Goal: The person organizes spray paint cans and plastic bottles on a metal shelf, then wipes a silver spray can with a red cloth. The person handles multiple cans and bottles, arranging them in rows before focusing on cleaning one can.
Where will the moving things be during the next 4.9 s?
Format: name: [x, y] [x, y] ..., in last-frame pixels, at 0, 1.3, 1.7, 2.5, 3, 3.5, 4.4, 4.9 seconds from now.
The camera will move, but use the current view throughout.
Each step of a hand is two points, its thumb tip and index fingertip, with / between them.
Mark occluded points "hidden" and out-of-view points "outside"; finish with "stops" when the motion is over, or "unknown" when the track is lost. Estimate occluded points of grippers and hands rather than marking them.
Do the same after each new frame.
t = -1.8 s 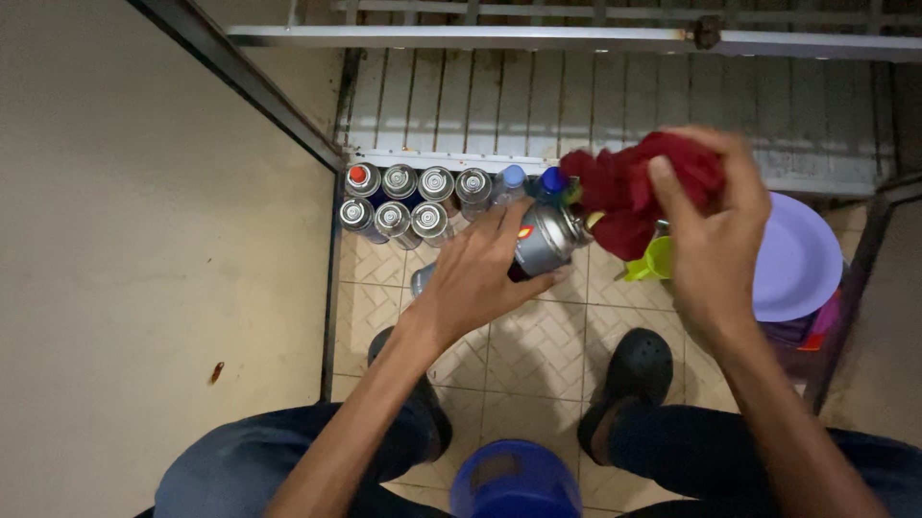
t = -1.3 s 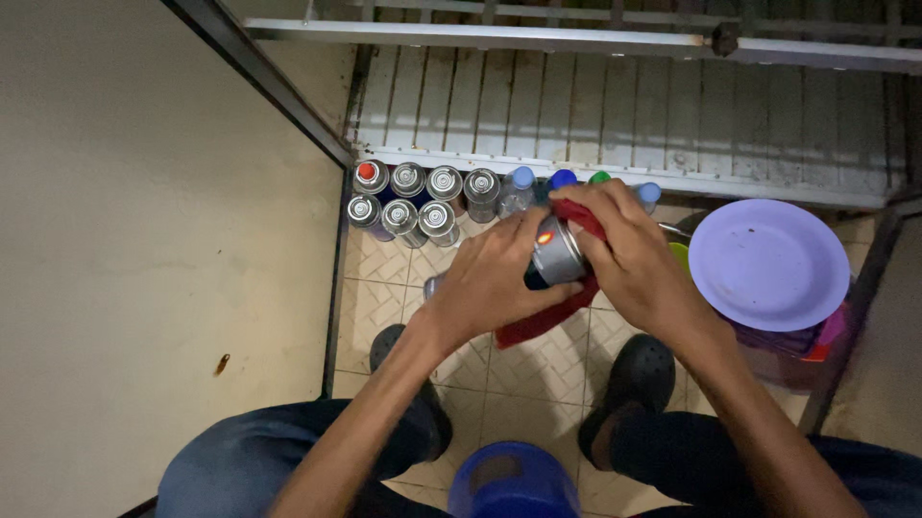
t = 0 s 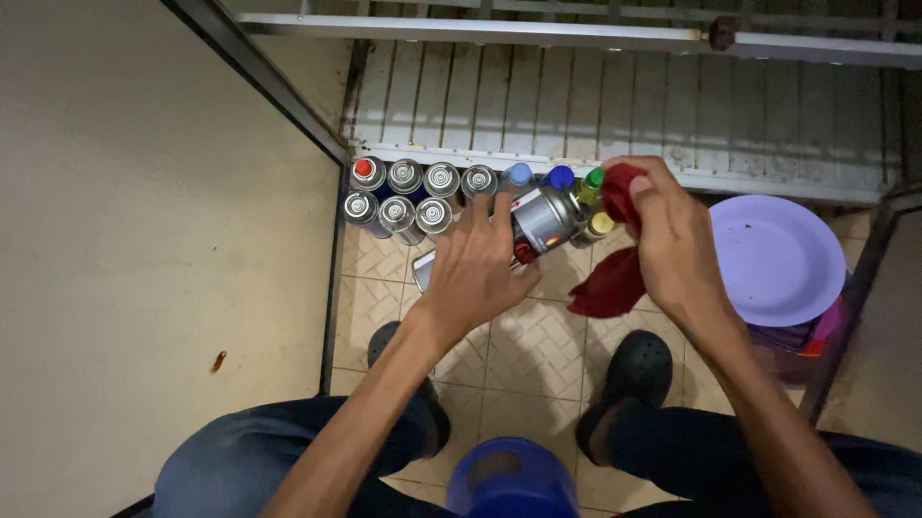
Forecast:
silver fuel spray can with black and white label: [504, 237] [499, 235] [501, 242] [510, 246] [516, 243] [520, 244] [526, 244] [524, 253]
red cloth: [617, 252] [619, 220] [555, 232] [569, 288] [576, 262] [580, 257] [589, 259] [578, 250]
left hand: [533, 263]/[509, 189] [530, 266]/[505, 189] [532, 265]/[515, 201] [522, 255]/[538, 210] [517, 249]/[559, 186] [506, 268]/[513, 217] [512, 245]/[531, 204] [511, 286]/[521, 217]
right hand: [644, 185]/[614, 175] [622, 169]/[652, 143] [572, 249]/[555, 165] [562, 313]/[563, 203] [565, 301]/[562, 189] [565, 304]/[566, 207] [566, 312]/[568, 213] [574, 304]/[574, 208]

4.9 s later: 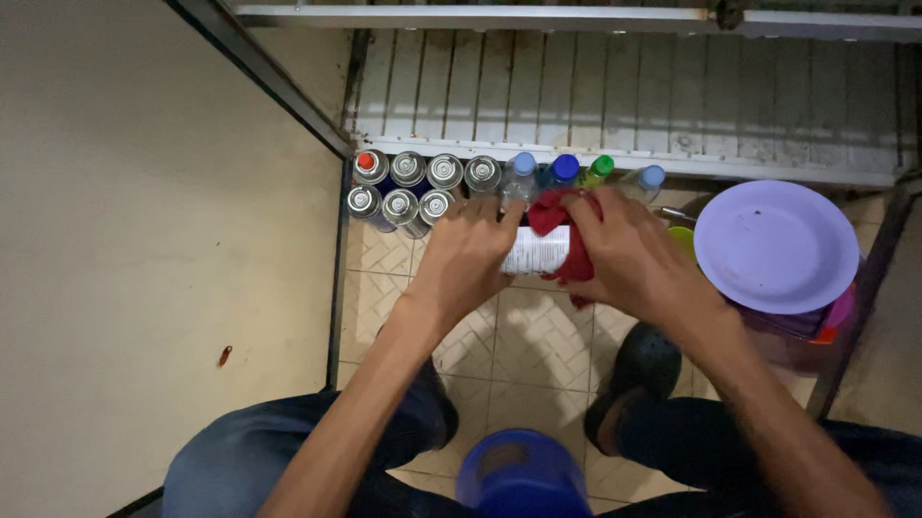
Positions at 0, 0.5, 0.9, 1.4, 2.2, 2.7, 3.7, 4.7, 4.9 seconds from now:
red cloth: [573, 242] [579, 294] [565, 238] [585, 306] [588, 299] [578, 256] [579, 300] [558, 250] [556, 242]
left hand: [507, 279]/[515, 210] [497, 244]/[528, 210] [499, 254]/[512, 219] [499, 249]/[520, 219] [505, 266]/[523, 214] [515, 244]/[521, 209] [508, 244]/[540, 206] [500, 268]/[510, 214] [503, 261]/[506, 217]
right hand: [570, 297]/[568, 200] [560, 308]/[567, 216] [560, 286]/[567, 202] [554, 308]/[575, 220] [572, 305]/[576, 211] [549, 299]/[563, 202] [556, 312]/[563, 227] [556, 291]/[553, 206] [532, 289]/[543, 203]

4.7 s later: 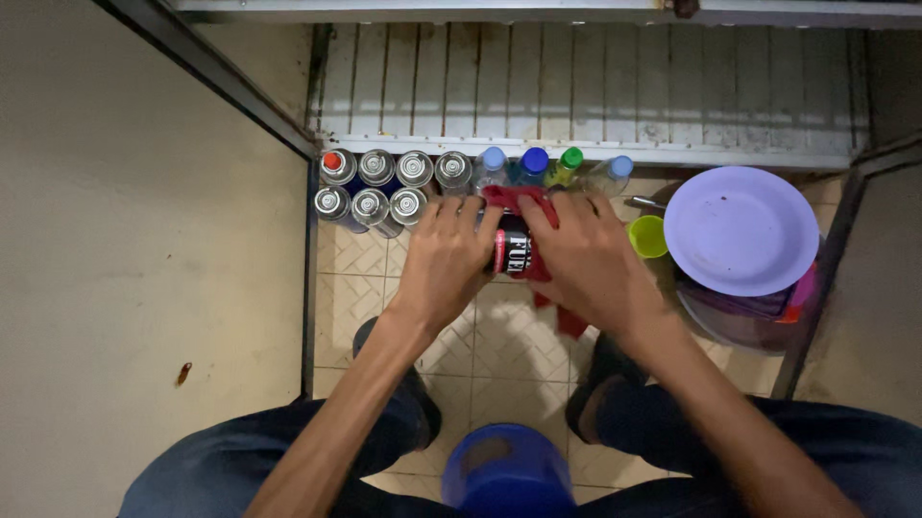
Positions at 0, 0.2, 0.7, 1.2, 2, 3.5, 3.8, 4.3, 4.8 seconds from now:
red cloth: [539, 248] [536, 239] [580, 218] [549, 215] [548, 275] [550, 291] [532, 233] [550, 287] [548, 266]
left hand: [482, 266]/[489, 213] [485, 260]/[486, 216] [471, 265]/[468, 209] [494, 264]/[493, 208] [505, 251]/[511, 210] [499, 251]/[520, 213] [489, 263]/[499, 213] [493, 251]/[518, 206] [497, 274]/[499, 223]
right hand: [538, 288]/[531, 203] [514, 286]/[522, 200] [596, 162]/[600, 129] [532, 256]/[541, 144] [537, 311]/[537, 220] [541, 317]/[544, 227] [536, 292]/[525, 207] [542, 311]/[554, 230] [542, 302]/[536, 213]

